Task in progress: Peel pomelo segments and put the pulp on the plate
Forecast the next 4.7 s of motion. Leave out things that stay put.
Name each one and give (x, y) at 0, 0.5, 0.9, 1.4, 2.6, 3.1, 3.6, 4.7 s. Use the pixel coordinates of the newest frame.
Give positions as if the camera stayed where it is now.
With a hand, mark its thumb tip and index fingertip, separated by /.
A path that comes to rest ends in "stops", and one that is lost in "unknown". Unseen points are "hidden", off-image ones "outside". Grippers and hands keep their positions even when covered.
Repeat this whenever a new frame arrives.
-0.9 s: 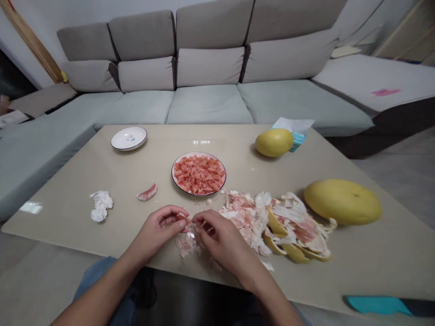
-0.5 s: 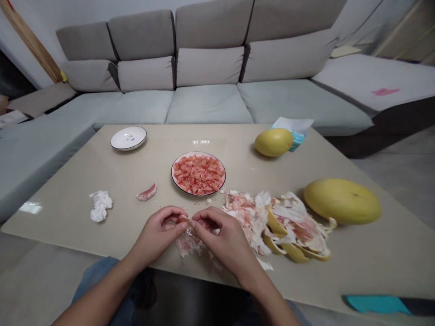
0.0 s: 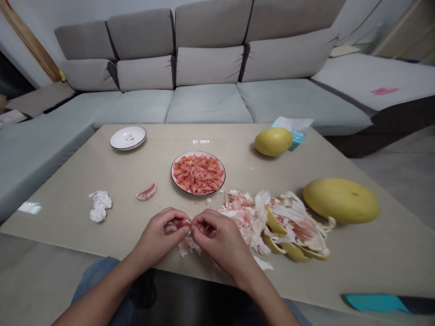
small pink pomelo piece: (187, 224) (188, 223) (184, 219) (182, 217) (187, 219) (188, 216) (189, 218) (182, 212)
left hand: (189, 228)/(190, 222) (191, 226)/(188, 221) (186, 218)/(183, 215) (185, 216)/(183, 212) (185, 217)/(185, 214) (181, 212)/(181, 212) (184, 218)/(185, 217) (182, 211)/(182, 206)
right hand: (196, 228)/(191, 229) (198, 225)/(193, 229) (198, 225)/(197, 230) (197, 221)/(192, 223) (190, 217)/(187, 218) (196, 208)/(193, 213) (198, 205)/(196, 210) (189, 214)/(187, 211)

